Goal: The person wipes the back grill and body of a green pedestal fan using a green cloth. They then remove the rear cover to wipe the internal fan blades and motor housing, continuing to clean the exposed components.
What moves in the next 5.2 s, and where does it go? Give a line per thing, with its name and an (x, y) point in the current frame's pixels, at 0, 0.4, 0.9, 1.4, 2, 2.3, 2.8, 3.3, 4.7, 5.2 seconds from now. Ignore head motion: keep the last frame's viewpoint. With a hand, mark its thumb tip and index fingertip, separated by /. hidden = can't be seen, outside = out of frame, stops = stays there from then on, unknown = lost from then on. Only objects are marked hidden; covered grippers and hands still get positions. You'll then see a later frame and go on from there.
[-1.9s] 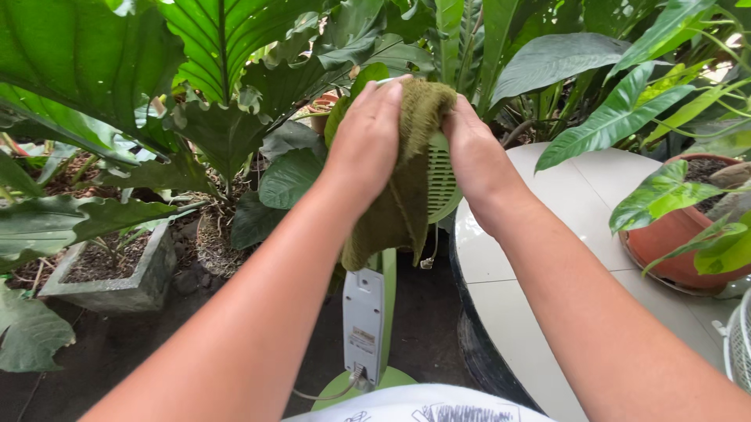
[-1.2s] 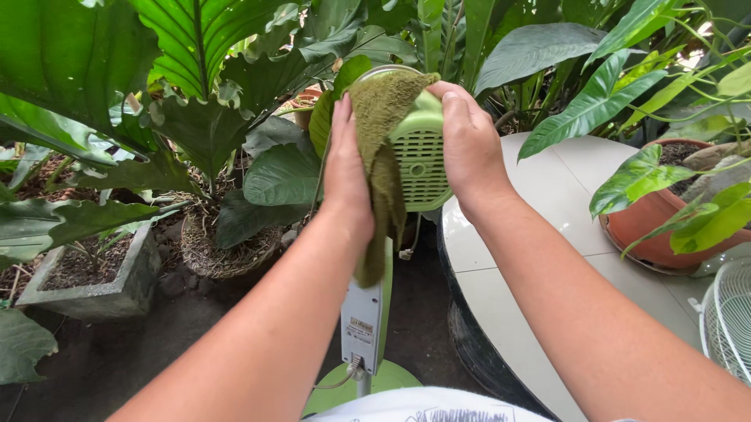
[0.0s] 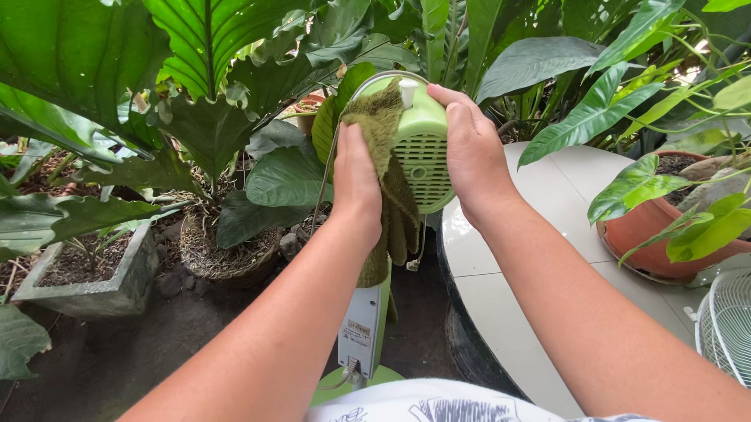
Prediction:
olive green cloth: (387, 176) (411, 175) (412, 164) (392, 173) (426, 170) (412, 176) (389, 177) (392, 197) (380, 258) (394, 79)
left hand: (348, 123)/(366, 111) (429, 97)/(409, 85) (425, 71)/(407, 79) (375, 92)/(361, 75) (433, 104)/(389, 80) (427, 87)/(398, 79) (364, 100)/(374, 91) (358, 118)/(377, 125) (342, 170)/(368, 171) (386, 72)/(386, 73)

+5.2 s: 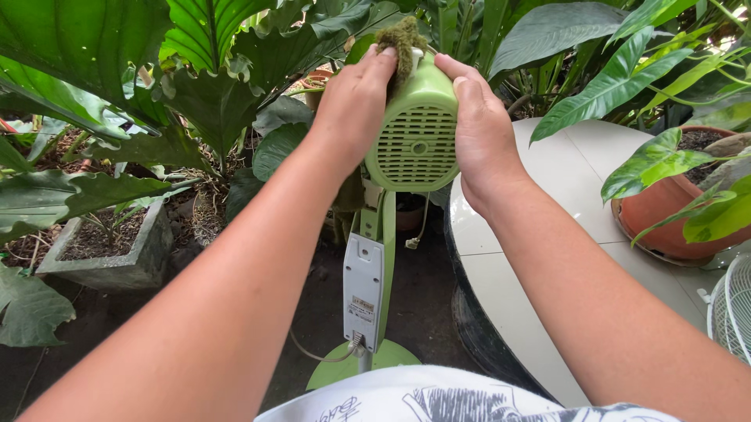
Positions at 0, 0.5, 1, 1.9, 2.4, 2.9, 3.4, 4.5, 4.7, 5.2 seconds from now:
olive green cloth: (397, 53) (349, 166) (359, 188) (378, 154) (376, 153) (397, 47) (393, 103) (407, 26) (379, 26) (396, 71)
left hand: (387, 45)/(389, 47) (396, 36)/(398, 36) (353, 78)/(388, 94) (416, 71)/(403, 66) (410, 80)/(417, 65) (401, 61)/(382, 43) (393, 31)/(375, 46) outside/(375, 22) outside (424, 61)/(406, 50)
right hand: (465, 79)/(435, 59) (464, 81)/(432, 65) (460, 82)/(427, 66) (453, 68)/(430, 56) (422, 48)/(409, 51) (426, 48)/(410, 49) (432, 63)/(408, 59) (436, 33)/(448, 11) (385, 74)/(446, 16) (388, 79)/(421, 57)

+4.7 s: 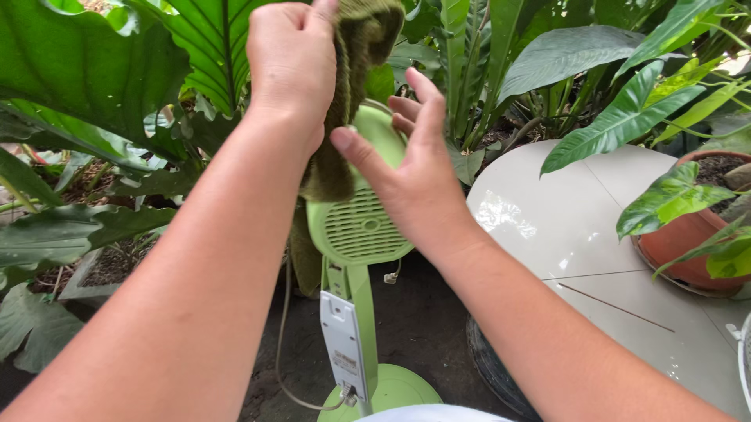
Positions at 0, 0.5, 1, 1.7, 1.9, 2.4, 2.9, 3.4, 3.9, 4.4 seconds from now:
olive green cloth: (346, 82) (357, 133) (403, 38) (424, 189) (422, 183) (407, 165) (467, 44) (407, 156) (404, 195) (418, 162)
left hand: outside/(329, 47) (379, 128)/(365, 113) (380, 150)/(280, 81) (380, 145)/(313, 80) (375, 145)/(322, 97) (366, 136)/(299, 89) (334, 121)/(279, 104) (357, 128)/(349, 94) (340, 129)/(309, 98) (364, 135)/(295, 83)
right hand: (341, 140)/(413, 71) (351, 139)/(387, 113) outside (354, 115)/(336, 101) (351, 100)/(340, 89) (412, 121)/(390, 126) outside (376, 91)/(369, 98) (409, 126)/(400, 129) (344, 99)/(356, 85)

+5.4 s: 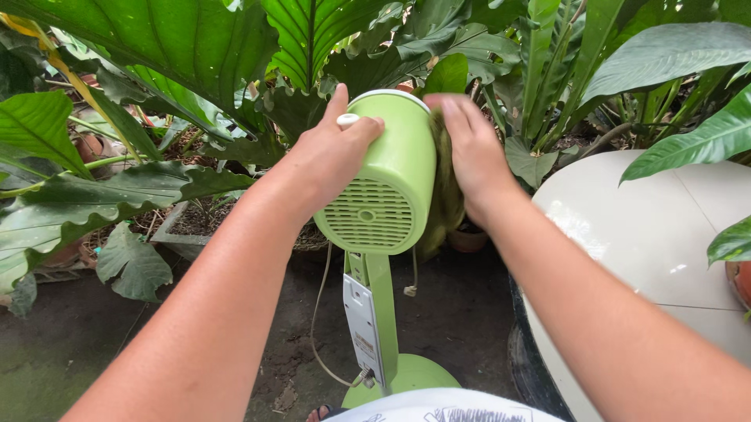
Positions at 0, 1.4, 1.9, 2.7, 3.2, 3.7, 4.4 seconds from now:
olive green cloth: (444, 182) (418, 219) (406, 270) (399, 260) (384, 249) (396, 257) (414, 285)
green pedestal fan: (371, 258) (369, 244) (378, 247) (371, 247) (350, 239) (364, 248) (368, 282)
left hand: (378, 125)/(332, 86) (371, 101)/(330, 86) (383, 109)/(392, 134) (366, 108)/(376, 128) (336, 104)/(349, 125) (358, 111)/(367, 126) (379, 137)/(387, 134)
right hand: (446, 102)/(423, 104) (452, 138)/(425, 140) (433, 181)/(406, 186) (418, 187)/(392, 194) (414, 201)/(383, 201) (410, 195)/(379, 201) (450, 165)/(399, 179)

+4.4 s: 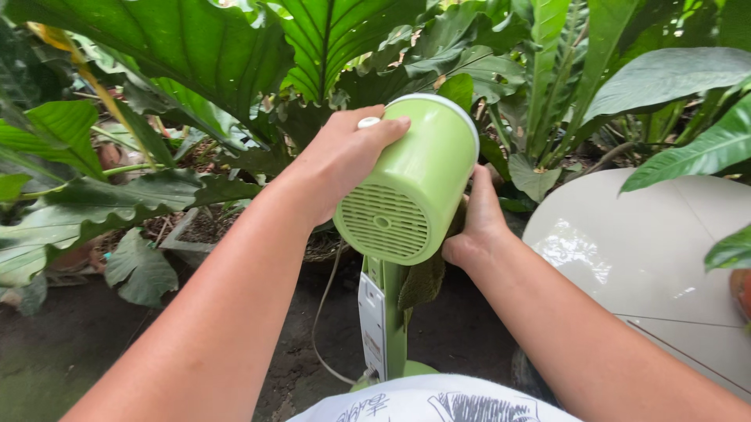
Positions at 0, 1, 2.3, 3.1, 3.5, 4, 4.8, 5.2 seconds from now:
olive green cloth: (428, 272) (389, 266) (407, 121) (552, 208) (446, 248) (332, 228) (445, 243) (422, 223)
green pedestal fan: (387, 260) (360, 233) (376, 240) (362, 242) (359, 242) (370, 291) (362, 239) (366, 237)
left hand: (404, 124)/(409, 126) (377, 113)/(371, 121) (377, 113)/(375, 120) (346, 119)/(351, 130) (341, 116)/(345, 127) (335, 73)/(340, 92) (320, 120)/(314, 123) (316, 118)/(314, 138)
right hand: (465, 158)/(416, 172) (426, 216)/(401, 214) (408, 107)/(417, 93) (561, 111)/(536, 130) (446, 165)/(427, 181) (287, 151)/(293, 175) (454, 165)/(437, 155) (460, 164)/(444, 166)

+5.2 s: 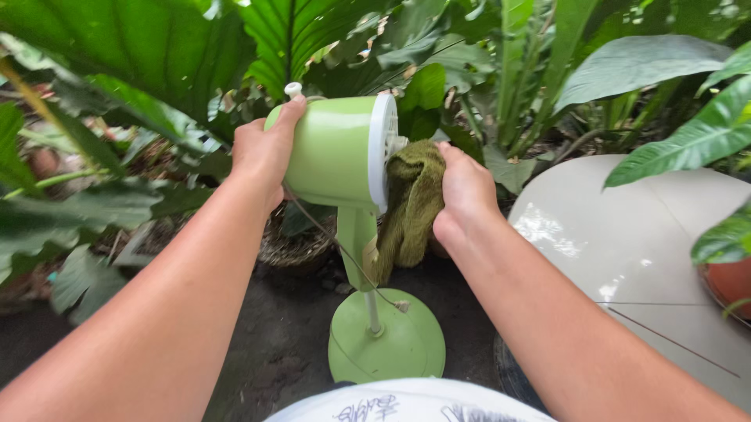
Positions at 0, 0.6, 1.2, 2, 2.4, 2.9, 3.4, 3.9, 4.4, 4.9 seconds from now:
olive green cloth: (411, 205) (411, 257) (393, 277) (421, 148) (437, 137) (467, 148) (418, 227) (427, 189) (465, 173) (408, 245)
green pedestal fan: (356, 223) (374, 236) (352, 253) (385, 242) (401, 231) (400, 205) (389, 205) stops
left hand: (299, 100)/(295, 123) (371, 81)/(375, 99) (410, 173)/(397, 112) (400, 142)/(401, 105) (412, 118)/(406, 93) (404, 86)/(399, 68) (406, 82)/(400, 64) (404, 78)/(394, 61) (396, 75)/(384, 62) (406, 83)/(398, 64)
right hand: (447, 143)/(430, 147) (470, 210)/(454, 202) (444, 220)/(429, 208) (396, 144)/(411, 92) (425, 125)/(447, 86) (502, 89)/(493, 80) (429, 211)/(427, 185) (443, 147)/(429, 119) (496, 128)/(500, 109) (431, 194)/(429, 186)

